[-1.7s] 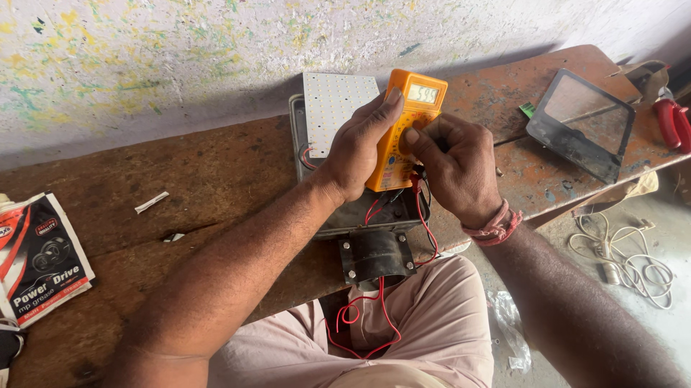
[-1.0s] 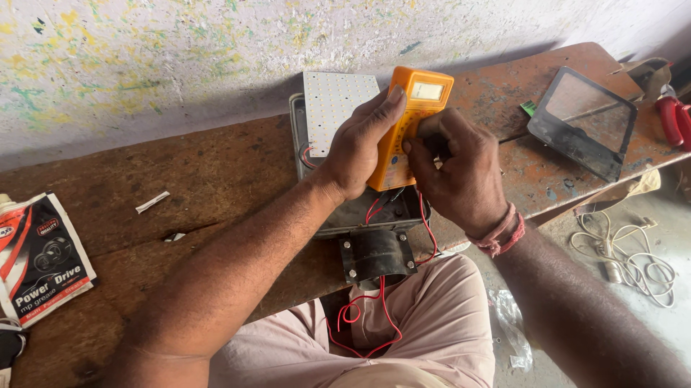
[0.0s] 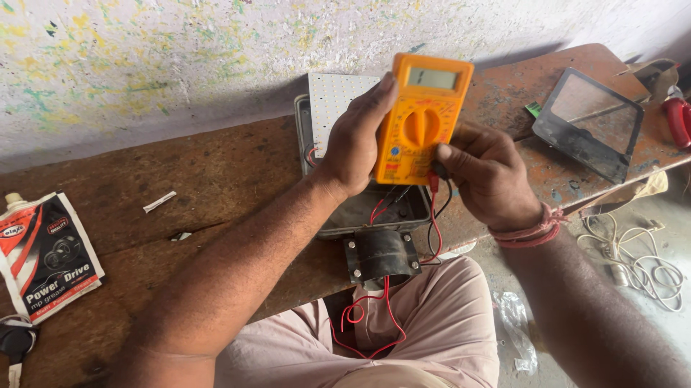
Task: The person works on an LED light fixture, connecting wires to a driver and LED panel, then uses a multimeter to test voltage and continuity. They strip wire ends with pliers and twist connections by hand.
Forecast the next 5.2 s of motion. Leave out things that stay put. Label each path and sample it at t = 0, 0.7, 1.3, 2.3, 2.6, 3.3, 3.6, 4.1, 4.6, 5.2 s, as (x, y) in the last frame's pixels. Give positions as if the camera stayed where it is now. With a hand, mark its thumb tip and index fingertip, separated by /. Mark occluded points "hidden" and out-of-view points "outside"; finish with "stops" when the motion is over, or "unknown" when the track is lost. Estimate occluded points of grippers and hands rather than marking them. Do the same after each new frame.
orange digital multimeter: (422, 122) (401, 52) (399, 43) (504, 142) (592, 107) (450, 45) (424, 57) (414, 56) stops
red test lead: (436, 228) (471, 193) (485, 224) (475, 284) (437, 235) (328, 175) (335, 172) (339, 171) (348, 178) (380, 174)
black test lead: (437, 216) (476, 172) (451, 103) (454, 306) (554, 262) (342, 159) (344, 140) (343, 132) (353, 136) (380, 159)
left hand: (387, 86)/(426, 87) (391, 88)/(382, 72) (377, 71)/(385, 58) (455, 163)/(466, 158) (442, 116)/(454, 115) (232, 88)/(273, 57) (263, 106)/(296, 86) (274, 113)/(303, 90) (294, 129)/(315, 100) (375, 221)/(383, 209)
right hand: (443, 146)/(420, 133) (471, 198)/(458, 188) (604, 271)/(592, 276) (589, 139)/(540, 118) (610, 118)/(573, 98) (467, 42)/(457, 35) (438, 56)/(436, 36) (428, 58)/(426, 39) (423, 58)/(433, 35) (363, 117)/(342, 110)

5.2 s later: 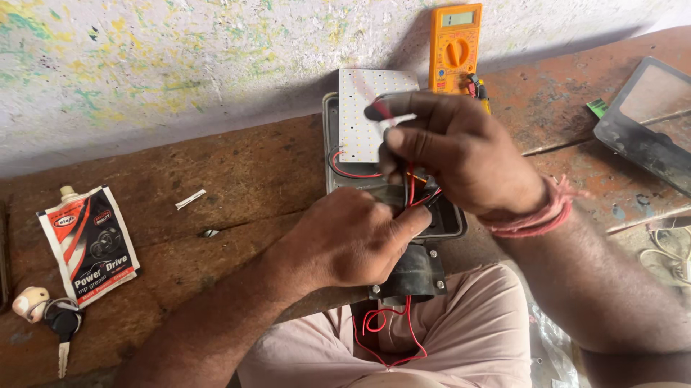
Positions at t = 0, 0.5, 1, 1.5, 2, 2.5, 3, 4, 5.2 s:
red test lead: (411, 189) (421, 205) (431, 215) (413, 185) (397, 203) (387, 190) (374, 181) (373, 180) (379, 181)
black test lead: (406, 192) (391, 55) (411, 209) (397, 170) (356, 184) (367, 182) (361, 181) (361, 182) (366, 185)
left hand: (404, 236)/(413, 225) (342, 89)/(342, 70) (353, 117)/(360, 114) (350, 114)/(357, 117) (355, 121)/(361, 111) (356, 123)/(358, 128) (351, 127)/(350, 137) (352, 127)/(353, 126) (358, 138)/(357, 132)
right hand: (395, 129)/(373, 118) (389, 81)/(378, 110) (374, 148)/(366, 164) (386, 104)/(384, 105) (376, 120)/(374, 118) (371, 136)/(371, 137) (369, 151)/(367, 140) (374, 129)/(376, 131) (373, 130)/(378, 142)

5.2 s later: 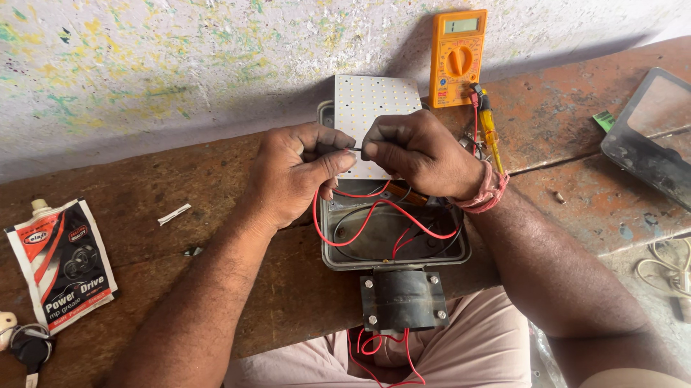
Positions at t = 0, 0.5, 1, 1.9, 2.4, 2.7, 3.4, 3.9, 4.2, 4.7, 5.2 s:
black test lead: (358, 210) (354, 209) (354, 209) (353, 210) (353, 209) (354, 210) (353, 210) (382, 189) (383, 194) stops
left hand: (350, 158)/(350, 151) (345, 152)/(342, 157) (342, 150)/(335, 156) (344, 153)/(339, 157) (345, 155)/(338, 158) (344, 153)/(337, 161) (343, 155)/(334, 163) (342, 151)/(331, 159) stops
right hand: (367, 151)/(372, 162) (365, 160)/(370, 168) (364, 169)/(367, 167) (363, 169)/(363, 164) (365, 171)/(363, 164) (363, 172)/(363, 165) (364, 173)/(362, 167) (379, 150)/(380, 153) (478, 53)/(484, 46) (458, 66)/(464, 58) (456, 59)/(467, 64)

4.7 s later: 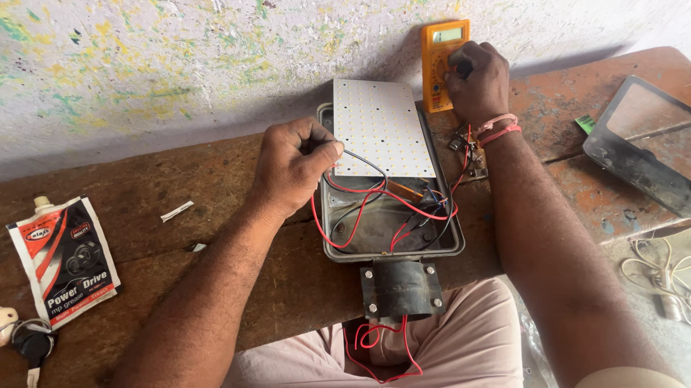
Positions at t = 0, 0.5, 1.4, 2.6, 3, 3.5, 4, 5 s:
right hand: (448, 73)/(454, 66) (447, 67)/(457, 71) (448, 73)/(459, 70) (459, 87)/(471, 85) (460, 101)/(469, 90) (459, 102)/(470, 90) (459, 99)/(469, 94) (457, 99)/(463, 92)

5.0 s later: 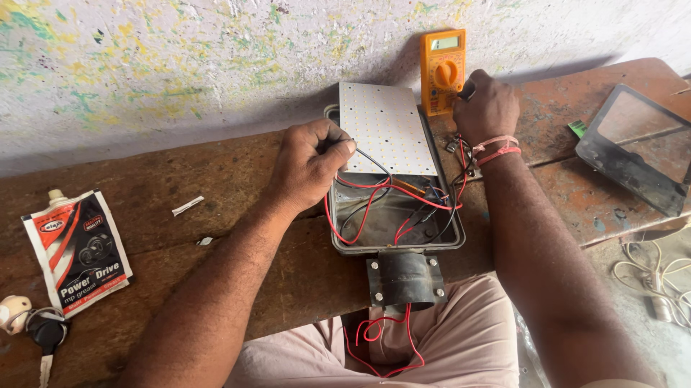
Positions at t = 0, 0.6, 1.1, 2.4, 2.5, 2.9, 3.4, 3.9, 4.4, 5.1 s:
black test lead: (383, 190) (364, 199) (366, 200) (370, 198) (372, 197) (386, 181) stops
left hand: (350, 145)/(347, 152) (368, 153)/(364, 148) (369, 153)/(363, 141) (368, 151)/(367, 149) (366, 150)/(367, 151) (367, 146)/(363, 150) (367, 150)/(364, 156) stops
right hand: (460, 101)/(467, 95) (375, 163)/(384, 153) (377, 164)/(384, 152) (377, 165)/(383, 153) (377, 167)/(384, 154) (488, 50)/(487, 47) (451, 78)/(455, 70) (453, 77)/(452, 69) (450, 77)/(455, 70) (446, 75)/(456, 78)

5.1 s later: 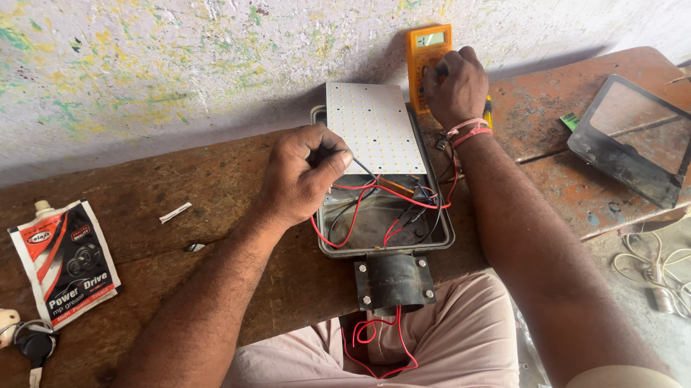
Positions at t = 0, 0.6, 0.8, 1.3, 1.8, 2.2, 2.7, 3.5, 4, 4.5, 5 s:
red test lead: (363, 194) (362, 194) (362, 194) (364, 192) (365, 191) (371, 188) (383, 199) (361, 202) (364, 199) (348, 198) (338, 213)
black test lead: (369, 188) (369, 187) (370, 186) (368, 193) (368, 193) (362, 196) (371, 201) (371, 213) (379, 212) (378, 202) (384, 186)
left hand: (348, 155)/(343, 160) (347, 156)/(342, 160) (345, 153)/(340, 158) (349, 154)/(345, 157) (353, 160)/(348, 165) (346, 150)/(343, 153) (336, 162)/(331, 156) (348, 161)/(353, 159) (346, 163)/(342, 170) (319, 135)/(312, 129) (312, 153)/(323, 128)
right hand: (431, 72)/(441, 75) (440, 54)/(449, 61) (405, 111)/(409, 113) (361, 178)/(371, 157) (367, 171)/(373, 163) (382, 162)/(388, 152) (406, 130)/(408, 126) (364, 172)/(366, 162) (368, 180)/(366, 166) (383, 135)/(379, 130) (386, 144)/(379, 121)

